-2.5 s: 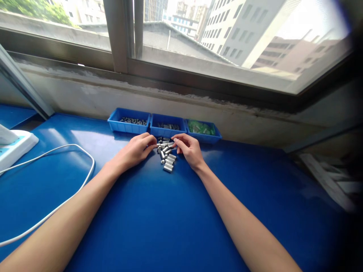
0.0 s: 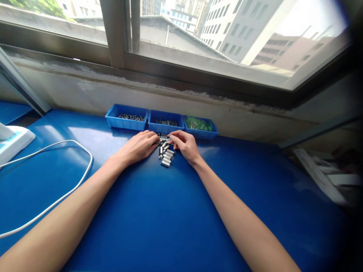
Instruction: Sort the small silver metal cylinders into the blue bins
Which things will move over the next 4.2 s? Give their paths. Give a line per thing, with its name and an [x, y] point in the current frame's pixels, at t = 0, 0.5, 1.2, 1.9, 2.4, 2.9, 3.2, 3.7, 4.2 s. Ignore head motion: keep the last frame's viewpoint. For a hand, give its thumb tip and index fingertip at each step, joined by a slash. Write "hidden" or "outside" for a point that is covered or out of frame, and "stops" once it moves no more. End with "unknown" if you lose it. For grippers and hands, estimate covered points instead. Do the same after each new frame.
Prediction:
small silver metal cylinder: [158, 141] [158, 140] [138, 118] hidden hidden hidden hidden hidden hidden
small silver metal cylinder: hidden hidden [153, 142] [157, 139] [160, 133] [170, 118] hidden hidden hidden
left hand: [158, 145]/[159, 144] [160, 144]/[159, 144] [137, 115]/[136, 117] [160, 138]/[159, 138] [164, 135]/[157, 127] [164, 144]/[166, 138] [163, 144]/[166, 139] [154, 141]/[159, 141] [156, 140]/[160, 134]
right hand: [171, 136]/[169, 138] [170, 136]/[168, 138] [170, 136]/[168, 139] [170, 136]/[168, 139] [166, 139]/[163, 130] [171, 122]/[170, 115] [174, 126]/[172, 121] [176, 133]/[173, 132] [176, 133]/[172, 133]

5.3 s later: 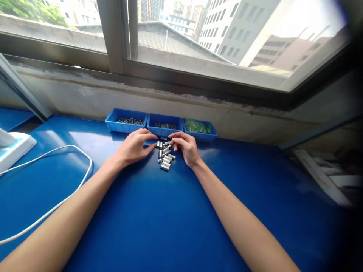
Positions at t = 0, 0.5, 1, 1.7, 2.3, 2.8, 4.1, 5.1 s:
small silver metal cylinder: [157, 139] [155, 139] [150, 130] hidden hidden hidden hidden hidden
small silver metal cylinder: hidden hidden hidden hidden [156, 145] [155, 139] [167, 126] hidden
small silver metal cylinder: hidden hidden hidden hidden hidden hidden [159, 143] [150, 135]
left hand: [156, 143]/[158, 139] [158, 140]/[156, 138] [152, 126]/[149, 130] [163, 149]/[170, 143] [153, 148]/[160, 143] [155, 142]/[157, 136] [158, 142]/[163, 140] [150, 127]/[153, 129]
right hand: [174, 138]/[170, 137] [173, 139]/[170, 138] [172, 139]/[169, 138] [172, 139]/[169, 138] [172, 139]/[169, 138] [172, 139]/[169, 138] [171, 141]/[169, 125] [171, 142]/[167, 133]

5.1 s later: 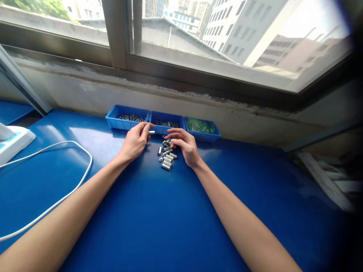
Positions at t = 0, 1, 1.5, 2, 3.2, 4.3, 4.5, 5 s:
small silver metal cylinder: [151, 132] [167, 134] hidden hidden hidden hidden hidden hidden
small silver metal cylinder: hidden hidden hidden hidden [156, 143] [165, 136] [172, 123] hidden
left hand: [152, 124]/[155, 127] [168, 137]/[166, 132] [167, 145]/[170, 139] [167, 144]/[170, 140] [157, 138]/[161, 136] [166, 139]/[163, 131] [164, 145]/[167, 138] [165, 154]/[168, 146]
right hand: [173, 140]/[169, 131] [177, 136]/[171, 132] [179, 135]/[175, 124] [180, 135]/[175, 126] [178, 135]/[173, 128] [173, 139]/[167, 133] [177, 137]/[173, 123] [177, 137]/[172, 126]

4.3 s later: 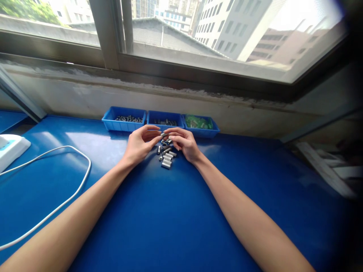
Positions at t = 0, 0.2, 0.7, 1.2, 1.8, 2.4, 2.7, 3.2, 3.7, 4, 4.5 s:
small silver metal cylinder: [163, 135] [169, 121] hidden hidden hidden hidden hidden hidden hidden hidden hidden
small silver metal cylinder: [159, 150] [159, 150] [159, 149] [157, 135] [160, 133] [170, 125] hidden hidden hidden hidden hidden
small silver metal cylinder: hidden hidden hidden hidden hidden hidden hidden hidden [163, 144] [159, 133] [159, 137]
left hand: [165, 137]/[161, 130] [163, 144]/[165, 137] [165, 153]/[167, 145] [162, 139]/[161, 131] [163, 134]/[156, 131] [173, 155]/[166, 136] [173, 174]/[175, 153] [168, 158]/[167, 149] [166, 146]/[166, 144] [162, 133]/[158, 133] [161, 131]/[158, 134]
right hand: [171, 137]/[165, 131] [175, 135]/[170, 121] [175, 135]/[170, 125] [175, 135]/[170, 127] [169, 140]/[162, 132] [180, 132]/[173, 123] [179, 133]/[175, 116] [180, 131]/[175, 120] [179, 131]/[174, 123] [178, 132]/[171, 126] [175, 134]/[169, 129]

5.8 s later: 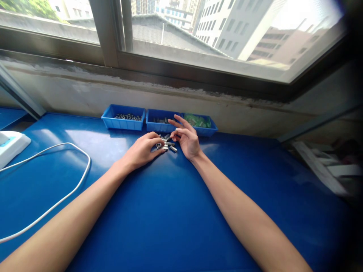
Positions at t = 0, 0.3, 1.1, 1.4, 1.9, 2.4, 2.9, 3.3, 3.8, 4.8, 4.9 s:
small silver metal cylinder: hidden [164, 145] [159, 134] [151, 131] [136, 115] hidden hidden hidden hidden hidden hidden
small silver metal cylinder: hidden hidden [158, 146] [158, 146] [158, 146] [158, 146] [160, 145] [158, 133] [141, 116] hidden hidden
left hand: [165, 150]/[166, 146] [163, 148]/[166, 147] [161, 135]/[154, 138] [155, 129]/[150, 131] [138, 115]/[136, 111] [147, 121]/[145, 112] [162, 149]/[164, 148] [160, 134]/[155, 137] [144, 118]/[141, 115] [160, 147]/[162, 146] [160, 147]/[160, 147]
right hand: [178, 129]/[174, 116] [179, 129]/[174, 119] [179, 129]/[173, 122] [179, 129]/[173, 122] stops

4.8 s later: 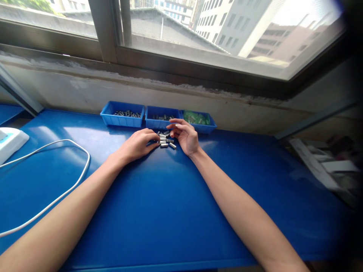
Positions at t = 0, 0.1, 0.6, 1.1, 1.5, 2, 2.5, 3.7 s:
small silver metal cylinder: [163, 142] [161, 142] [160, 142] [158, 141] [157, 141] [155, 128] [159, 130] hidden
left hand: [159, 144]/[161, 143] [159, 144]/[160, 144] [161, 146]/[164, 142] [156, 141]/[164, 139] [159, 142]/[162, 140] [159, 129]/[156, 126] [164, 132]/[158, 123] [166, 150]/[165, 144]
right hand: [178, 126]/[172, 121] [178, 126]/[171, 121] [178, 126]/[171, 121] [177, 126]/[171, 122] [178, 126]/[171, 122] [176, 126]/[170, 122] [167, 132]/[162, 126] [178, 126]/[172, 118]

